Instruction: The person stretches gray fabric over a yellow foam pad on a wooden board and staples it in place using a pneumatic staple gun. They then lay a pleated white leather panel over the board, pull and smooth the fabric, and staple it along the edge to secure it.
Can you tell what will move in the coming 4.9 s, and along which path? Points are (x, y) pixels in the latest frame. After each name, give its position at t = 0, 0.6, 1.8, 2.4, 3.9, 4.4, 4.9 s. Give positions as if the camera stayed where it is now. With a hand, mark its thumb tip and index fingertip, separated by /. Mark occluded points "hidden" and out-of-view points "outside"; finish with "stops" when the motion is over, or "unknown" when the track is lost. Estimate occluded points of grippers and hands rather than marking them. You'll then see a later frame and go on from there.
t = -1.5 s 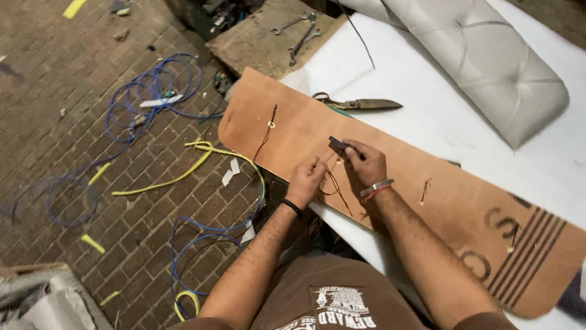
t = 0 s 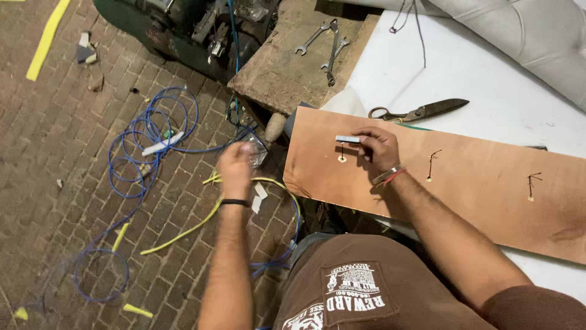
wooden board with yellow foam pad: (458, 183) (458, 183) (511, 214) (471, 180) outside outside outside
pleated light gray leather panel: (295, 119) (295, 119) (536, 172) (487, 215) (480, 204) (493, 211) (524, 208)
silver strip of staples: (348, 139) (518, 83) (532, 94) stops
left hand: (248, 148)/(249, 149) (248, 171)/(223, 148) (459, 226)/(473, 203) (442, 261)/(446, 234) outside/(568, 155) (559, 148)/(532, 138) outside/(567, 126)
right hand: (362, 138)/(355, 134) (525, 114)/(540, 96) (518, 247)/(515, 243) (495, 235)/(485, 239) (584, 198)/(585, 219) (539, 265)/(527, 293) outside

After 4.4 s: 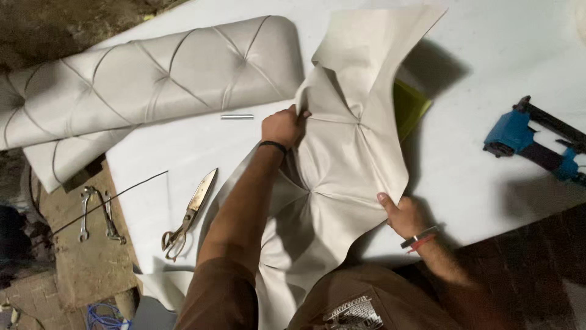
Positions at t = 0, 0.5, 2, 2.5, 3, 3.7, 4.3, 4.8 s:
wooden board with yellow foam pad: (410, 105) (419, 104) (257, 329) (267, 320) (261, 328) (246, 327) stops
pleated light gray leather panel: (320, 188) (325, 178) (324, 161) (325, 149) (319, 157) (320, 164) (306, 174) (305, 170)
left hand: (307, 110)/(293, 114) (313, 102)/(294, 94) (274, 119)/(253, 105) (254, 154)/(245, 155) (258, 232)/(243, 227) (230, 194)/(226, 196) (218, 303)/(214, 277) (246, 307)/(224, 270)
right hand: (381, 196)/(392, 223) (392, 154)/(398, 147) (377, 167)/(382, 177) (345, 194)/(358, 205) (307, 263)/(314, 240) (347, 250)/(356, 265) (320, 248)/(334, 254) (320, 244)/(338, 255)

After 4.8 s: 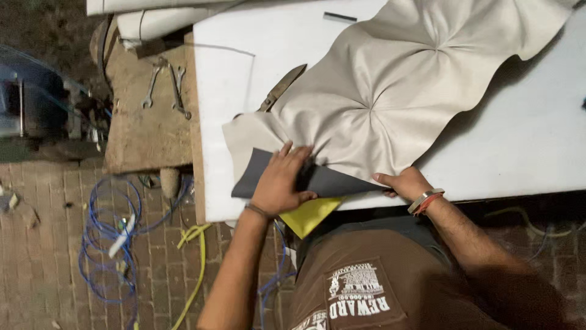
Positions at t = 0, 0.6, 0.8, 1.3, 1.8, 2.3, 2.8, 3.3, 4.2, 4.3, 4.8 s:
pleated light gray leather panel: (394, 92) (382, 84) (380, 91) (376, 94) (370, 92) (365, 93) (391, 84) (387, 90) (389, 96) (389, 98) (388, 92)
left hand: (313, 197)/(308, 151) (325, 228)/(313, 216) (249, 159)/(218, 172) (215, 171)/(211, 174) (209, 216)/(218, 208) (287, 252)/(284, 259) (334, 139)/(331, 133) (381, 105)/(384, 94) (393, 141)/(385, 125) (402, 176)/(388, 140) (366, 182)/(370, 175)
right hand: (375, 179)/(391, 194) (317, 158)/(321, 157) (307, 143)/(312, 145) (314, 141)/(319, 141) (303, 135)/(310, 138) (298, 136)/(301, 135) (442, 109)/(444, 110) (424, 124)/(433, 136) (429, 124)/(439, 147) (427, 122)/(438, 142) (422, 113)/(430, 126)

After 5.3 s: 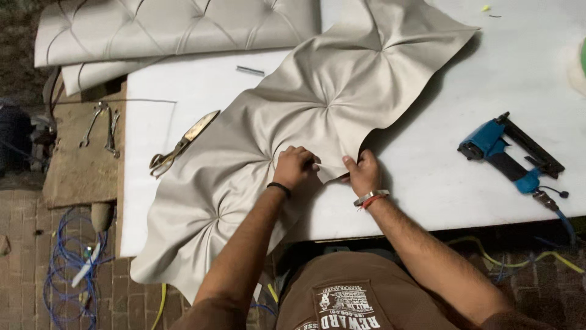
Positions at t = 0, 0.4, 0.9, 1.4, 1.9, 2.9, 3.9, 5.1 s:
pleated light gray leather panel: (300, 136) (302, 132) (299, 132) (298, 131) (301, 130) (327, 131) (328, 133) (302, 138)
left hand: (316, 167)/(317, 161) (338, 158)/(346, 138) (337, 161)/(348, 146) (333, 161)/(343, 139) (351, 116)/(354, 109) (380, 84)/(392, 78) (383, 89)/(396, 80) (357, 127)/(358, 122)
right hand: (345, 156)/(351, 158) (341, 167)/(349, 163) (354, 156)/(356, 153) (380, 131)/(385, 140) (393, 104)/(402, 114) (390, 99)/(385, 101) (394, 98)/(388, 95) (399, 135)/(398, 138)

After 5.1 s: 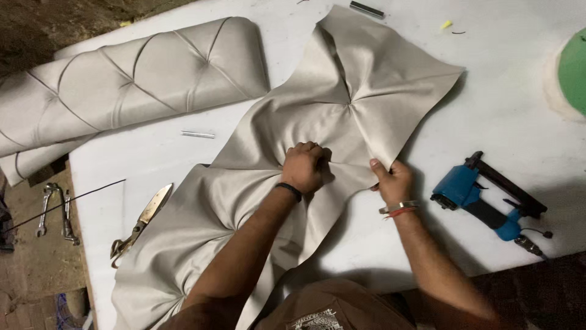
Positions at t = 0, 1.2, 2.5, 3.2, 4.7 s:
pleated light gray leather panel: (270, 183) (265, 192) (248, 233) (256, 236) (243, 227)
left hand: (325, 166)/(326, 160) (291, 245)/(274, 208) (311, 219)/(313, 213) (331, 228)/(338, 211) (242, 284)/(239, 253)
right hand: (373, 162)/(373, 164) (360, 162)/(368, 158) (342, 222)/(354, 207) (342, 229)/(349, 230) (333, 222)/(345, 228)

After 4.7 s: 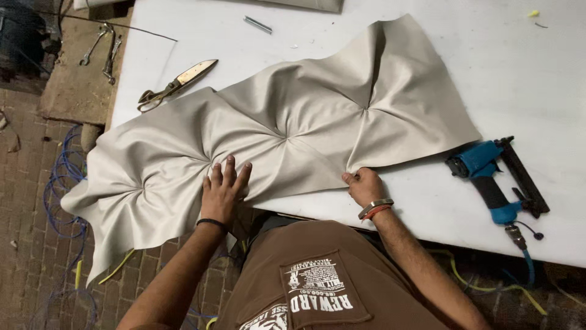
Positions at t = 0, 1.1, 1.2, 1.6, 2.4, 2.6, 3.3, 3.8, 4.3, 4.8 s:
wooden board with yellow foam pad: hidden (259, 118) (259, 115) (270, 119) (284, 116) (284, 119) (283, 125) (277, 139) (175, 234) hidden
pleated light gray leather panel: (261, 142) (304, 47) (302, 48) (321, 36) (330, 32) (332, 29) (339, 31) (307, 76) (298, 121) (294, 129)
blue pneumatic staple gun: (494, 179) (494, 179) (494, 179) (494, 179) (467, 146) (383, 88) (347, 75) (442, 111) (467, 150) (467, 150)
left hand: (239, 193)/(249, 163) (292, 34)/(305, 29) (288, 32)/(306, 25) (309, 57)/(312, 22) (314, 59)/(319, 17) (315, 60)/(318, 16) (304, 50)/(321, 19) (288, 121)/(299, 76) (331, 140)/(344, 110) (285, 213)/(293, 202)
right hand: (343, 173)/(350, 184) (306, 55)/(304, 73) (305, 58)/(305, 77) (315, 77)/(319, 88) (442, 146)/(468, 149) (369, 104)/(378, 100) (336, 90)/(344, 91) (426, 127)/(451, 114) (378, 161)/(385, 149) (311, 156)/(318, 160)

